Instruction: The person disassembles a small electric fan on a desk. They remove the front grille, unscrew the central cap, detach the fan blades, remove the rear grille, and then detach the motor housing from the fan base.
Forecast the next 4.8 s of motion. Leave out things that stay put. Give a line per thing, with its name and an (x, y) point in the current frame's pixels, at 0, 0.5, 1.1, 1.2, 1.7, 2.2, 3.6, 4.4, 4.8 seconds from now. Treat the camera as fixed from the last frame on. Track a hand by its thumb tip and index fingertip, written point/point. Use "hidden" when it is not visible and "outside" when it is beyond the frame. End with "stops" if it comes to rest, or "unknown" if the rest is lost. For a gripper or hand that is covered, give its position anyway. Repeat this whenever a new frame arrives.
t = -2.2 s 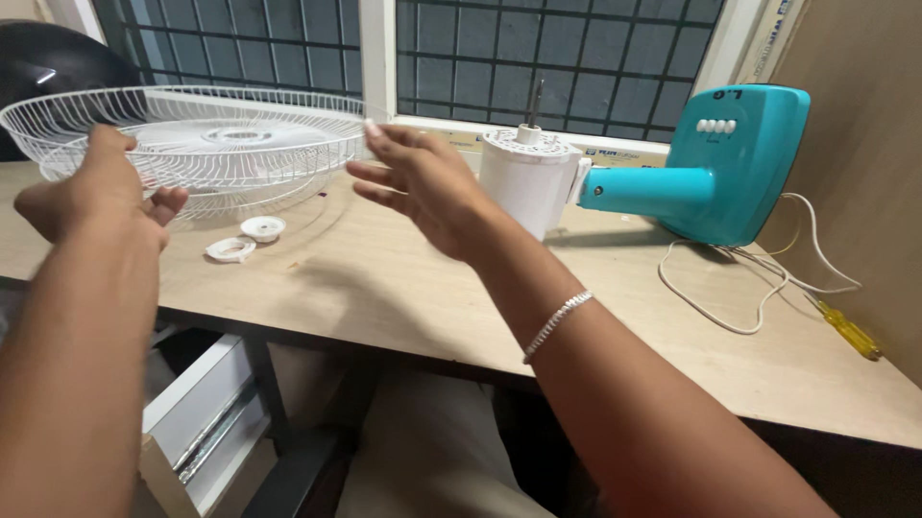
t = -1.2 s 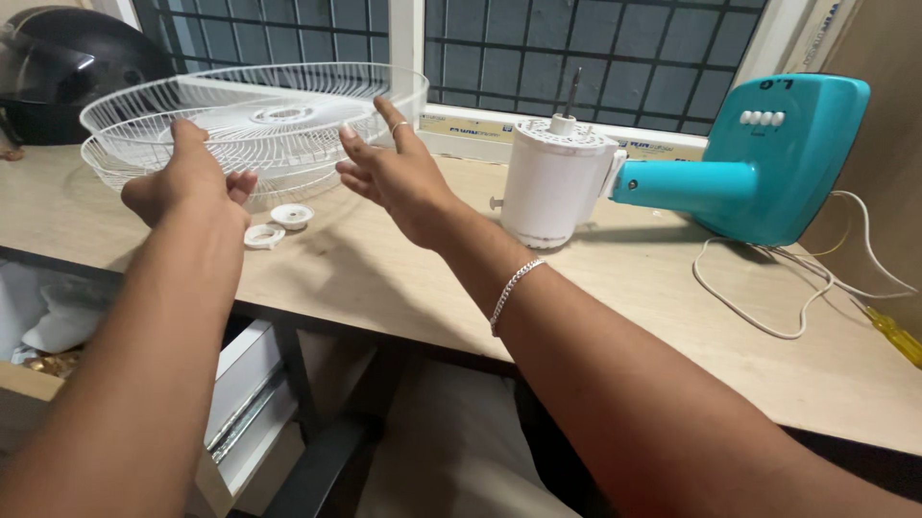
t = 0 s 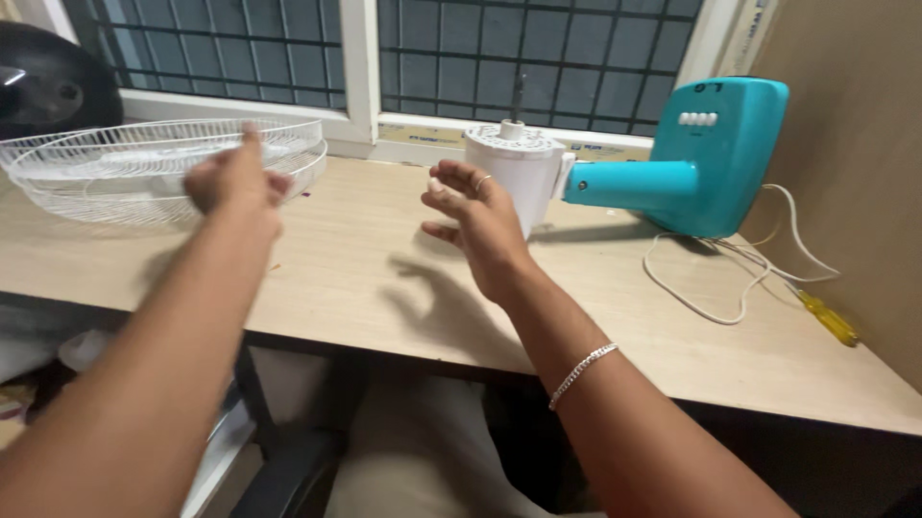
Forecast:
teal fan base with white motor housing: (634, 184) (634, 184) (635, 176) (635, 176) (630, 180) (635, 187) (604, 180) (593, 185) (590, 189)
left hand: (257, 127)/(246, 155) (520, 203)/(445, 137) (521, 219)/(463, 144) (522, 220)/(465, 143) (519, 226)/(466, 140) (523, 234)/(476, 147) (453, 220)/(422, 151) (397, 217)/(404, 171) (388, 175)/(395, 177)
right hand: (437, 188)/(440, 168) (603, 148)/(624, 146) (600, 165)/(609, 155) (601, 166)/(608, 158) (628, 170)/(609, 194) (629, 169)/(596, 202) (582, 161)/(558, 178) (563, 175)/(550, 194) (551, 176)/(530, 192)

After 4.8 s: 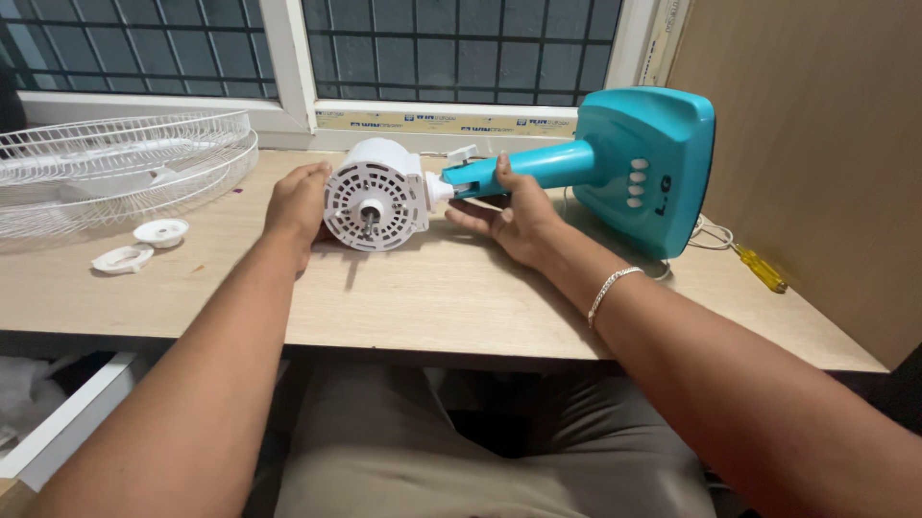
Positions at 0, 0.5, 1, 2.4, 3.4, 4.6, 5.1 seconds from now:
teal fan base with white motor housing: (530, 165) (552, 163) (538, 108) (353, 106) (340, 120) (415, 168) (413, 171)
left hand: (327, 167)/(336, 169) (370, 182)/(376, 191) (435, 226)/(385, 228) (370, 165)/(329, 61) (365, 161)/(363, 96) (444, 206)/(442, 136) (450, 200)/(441, 152)
right hand: (494, 156)/(477, 174) (474, 150)/(485, 177) (480, 149)/(488, 159) (400, 140)/(415, 125) (451, 189)/(532, 176) (562, 173)/(580, 133) (552, 163)/(565, 164)

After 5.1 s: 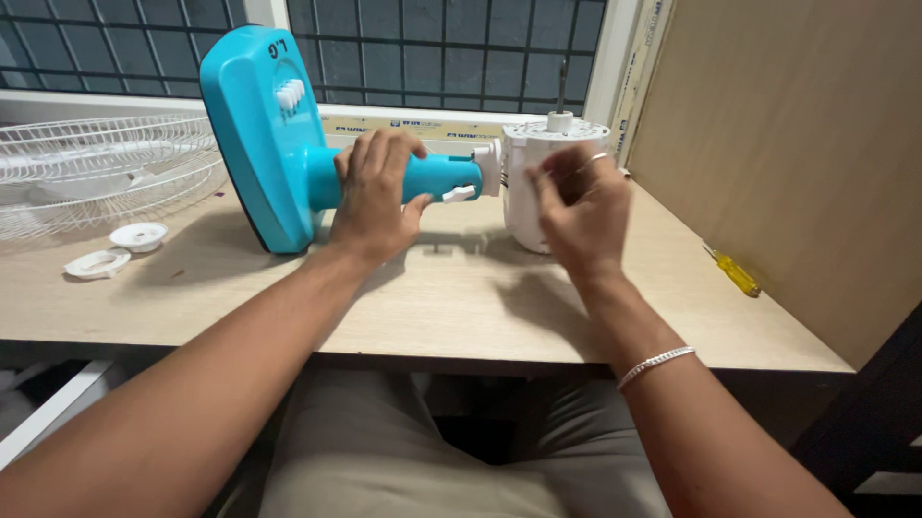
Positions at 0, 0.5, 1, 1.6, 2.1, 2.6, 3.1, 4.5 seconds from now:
left hand: (431, 206)/(423, 159) (397, 183)/(400, 169) (402, 209)/(410, 145) (402, 198)/(412, 143) (396, 201)/(410, 146) (431, 203)/(445, 159) (438, 208)/(450, 163) (389, 145)/(439, 169)
right hand: (530, 171)/(544, 173) (478, 216)/(483, 219) (449, 196)/(449, 210) (439, 188)/(463, 201) (455, 197)/(472, 193) (446, 188)/(470, 188) (453, 186)/(476, 175) (453, 188)/(466, 177)

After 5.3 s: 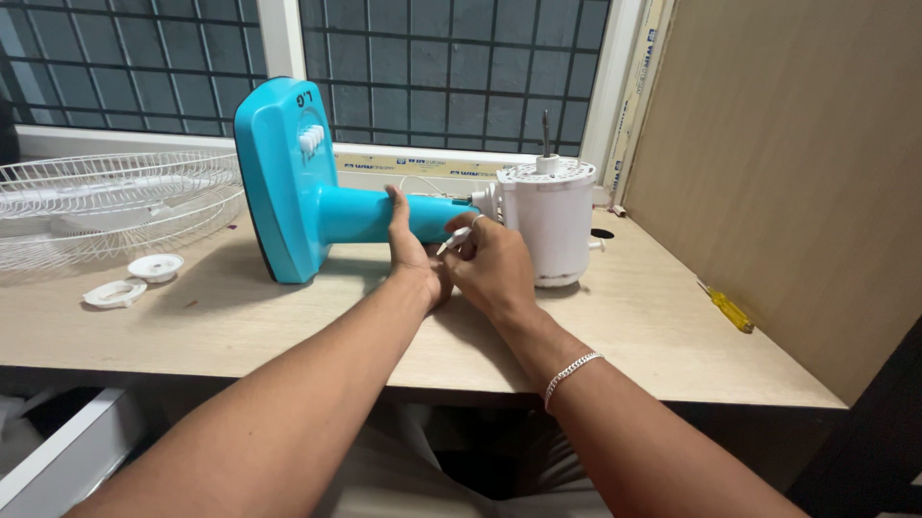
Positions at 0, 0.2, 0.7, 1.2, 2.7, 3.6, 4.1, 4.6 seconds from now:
left hand: (388, 190)/(439, 209) (388, 188)/(441, 209) (387, 188)/(436, 211) (400, 186)/(442, 214) (421, 188)/(436, 204) stops
right hand: (447, 253)/(452, 229) (447, 241)/(463, 225) (446, 244)/(478, 228) (437, 244)/(472, 253) (498, 243)/(593, 200) (445, 235)/(473, 238) (461, 235)/(460, 215) (450, 251)/(447, 218)

